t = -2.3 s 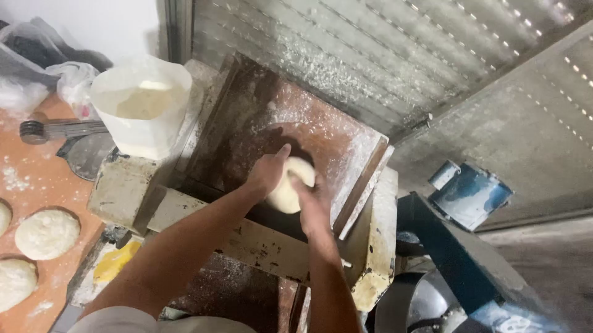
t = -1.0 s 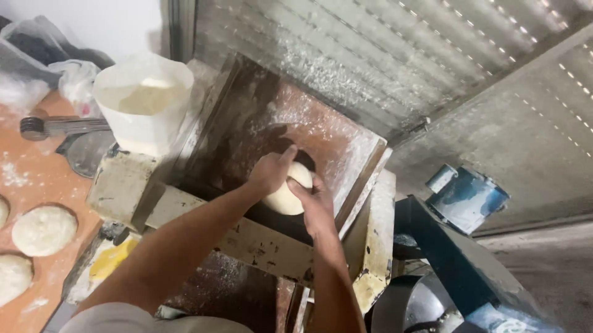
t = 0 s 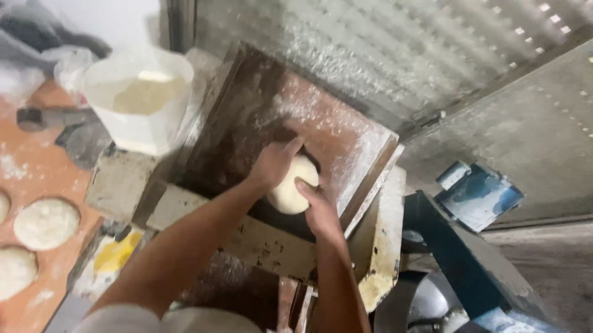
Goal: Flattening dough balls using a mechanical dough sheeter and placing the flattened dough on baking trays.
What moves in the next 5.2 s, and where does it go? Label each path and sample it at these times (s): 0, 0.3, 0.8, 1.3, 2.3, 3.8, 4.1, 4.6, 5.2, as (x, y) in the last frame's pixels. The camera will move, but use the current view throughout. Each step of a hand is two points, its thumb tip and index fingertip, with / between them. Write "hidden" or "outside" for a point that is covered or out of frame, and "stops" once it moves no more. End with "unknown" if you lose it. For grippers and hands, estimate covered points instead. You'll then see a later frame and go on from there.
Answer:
pale dough round: (294, 185) (283, 186) (259, 193) (244, 205) (284, 174) (294, 210) (275, 176) (260, 201) (237, 276)
left hand: (299, 140)/(294, 155) (291, 146)/(291, 159) (233, 281)/(236, 276) (195, 217)/(223, 208) (203, 259)/(214, 250) (248, 268)/(259, 249) (200, 294)/(206, 294) (243, 247)/(226, 228) (188, 268)/(225, 263)
right hand: (301, 182)/(299, 170) (292, 186)/(295, 171) (279, 184)/(286, 172) (254, 264)/(249, 251) (295, 156)/(296, 145) (322, 204)/(310, 192) (294, 165)/(295, 151) (263, 298)/(255, 286) (270, 273)/(256, 257)

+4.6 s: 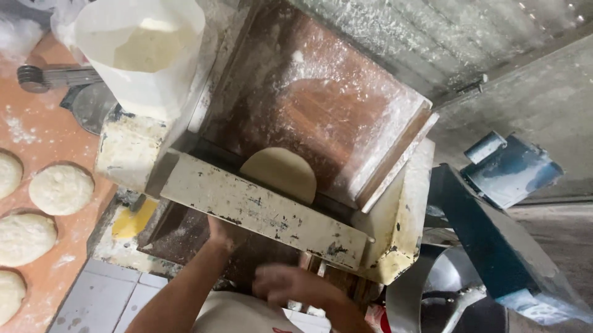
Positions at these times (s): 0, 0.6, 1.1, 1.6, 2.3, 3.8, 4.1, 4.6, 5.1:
pale dough round: (279, 178) (249, 256) (309, 156) (286, 158) (259, 229) outside outside outside outside
left hand: (257, 222)/(242, 200) (201, 243)/(239, 240) (199, 226)/(235, 203) (212, 191)/(234, 186) (202, 210)/(240, 199) outside outside outside outside
right hand: (273, 283)/(266, 267) (284, 257)/(270, 238) (340, 131)/(339, 117) (317, 208)/(315, 181) (306, 230)/(281, 215) outside outside outside outside

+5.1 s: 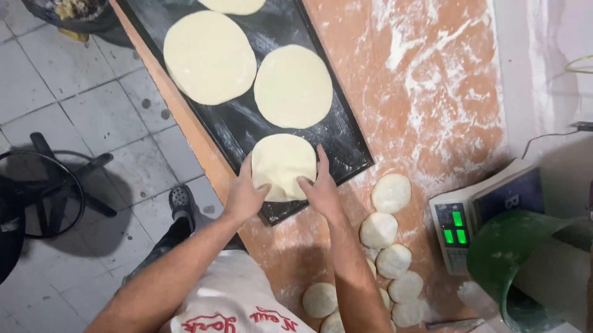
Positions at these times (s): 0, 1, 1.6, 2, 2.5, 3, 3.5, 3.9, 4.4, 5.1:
pale dough round: (284, 167) (285, 164) (287, 157) (297, 190) (339, 297) outside hidden hidden hidden hidden
black baking tray with dough discs: (250, 97) (250, 97) (250, 97) (271, 84) (328, 189) outside outside hidden hidden hidden
left hand: (268, 183)/(250, 148) (248, 206)/(246, 182) (285, 192)/(303, 170) (243, 190)/(241, 182) (192, 130)/(232, 146) unknown
right hand: (298, 177)/(321, 143) (261, 171)/(270, 141) (338, 194)/(344, 187) (333, 208)/(339, 217) unknown

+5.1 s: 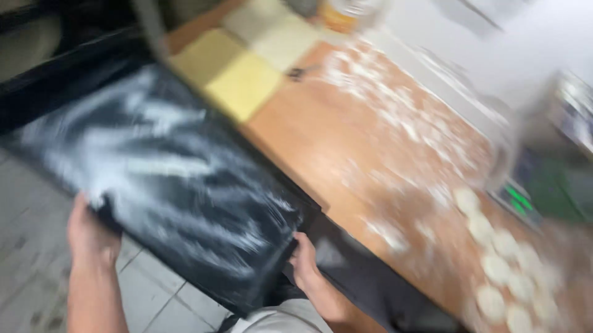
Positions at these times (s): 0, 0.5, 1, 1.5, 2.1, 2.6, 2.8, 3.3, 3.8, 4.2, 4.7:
empty greased black baking tray: (162, 180) (419, 277) (364, 253) (409, 256) outside outside outside outside hidden hidden hidden
pale dough ball: (466, 200) (466, 200) (444, 234) (446, 228) outside outside outside outside outside outside outside
left hand: (90, 188)/(103, 179) (258, 250)/(264, 252) (265, 260)/(267, 265) (303, 268)/(298, 278) outside outside outside outside outside outside outside
right hand: (294, 228)/(295, 222) (420, 298)/(414, 307) (448, 241)/(467, 239) (443, 233)/(458, 228) outside outside outside outside outside outside outside

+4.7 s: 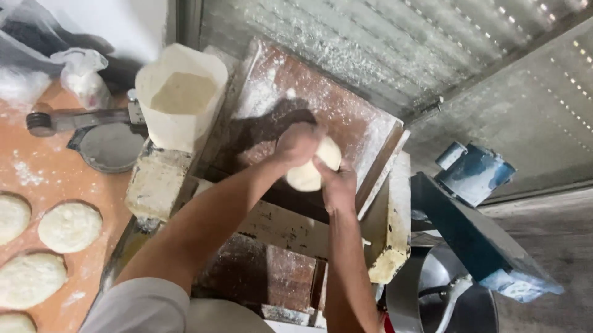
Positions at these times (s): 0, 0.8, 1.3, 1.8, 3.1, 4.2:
pale dough ball: (313, 164) (321, 164) (321, 164) (318, 174) (298, 165) (231, 241)
left hand: (322, 128)/(317, 135) (318, 126)/(319, 143) (323, 128)/(321, 137) (321, 140)/(318, 142) (283, 183)/(290, 197) (194, 228)/(226, 223)
right hand: (314, 158)/(319, 148) (320, 161)/(336, 145) (320, 162)/(328, 151) (317, 171)/(328, 157) (309, 163)/(317, 158) (265, 219)/(256, 213)

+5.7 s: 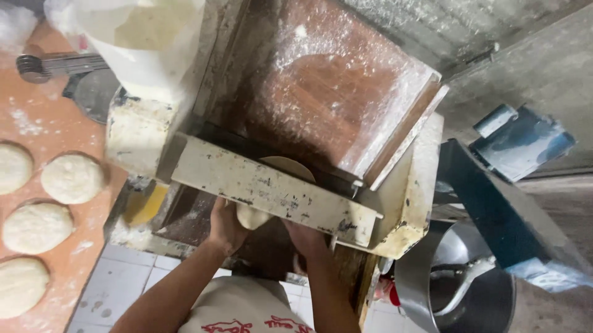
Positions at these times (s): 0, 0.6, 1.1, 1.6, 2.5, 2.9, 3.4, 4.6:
pale dough ball: (264, 199) (302, 228) (297, 165) (272, 198) (337, 134) (305, 163) (274, 219) outside
left hand: (232, 191)/(253, 193) (245, 260)/(278, 229) (202, 238)/(220, 236) (246, 200)/(253, 192) (243, 235)/(266, 233) (278, 213)/(269, 194) (235, 203)/(265, 198) outside
right hand: (314, 210)/(301, 198) (340, 221)/(337, 191) (327, 145)/(332, 123) (311, 215)/(294, 208) (364, 119)/(365, 105) (334, 252)/(319, 239) (313, 215)/(302, 205) outside

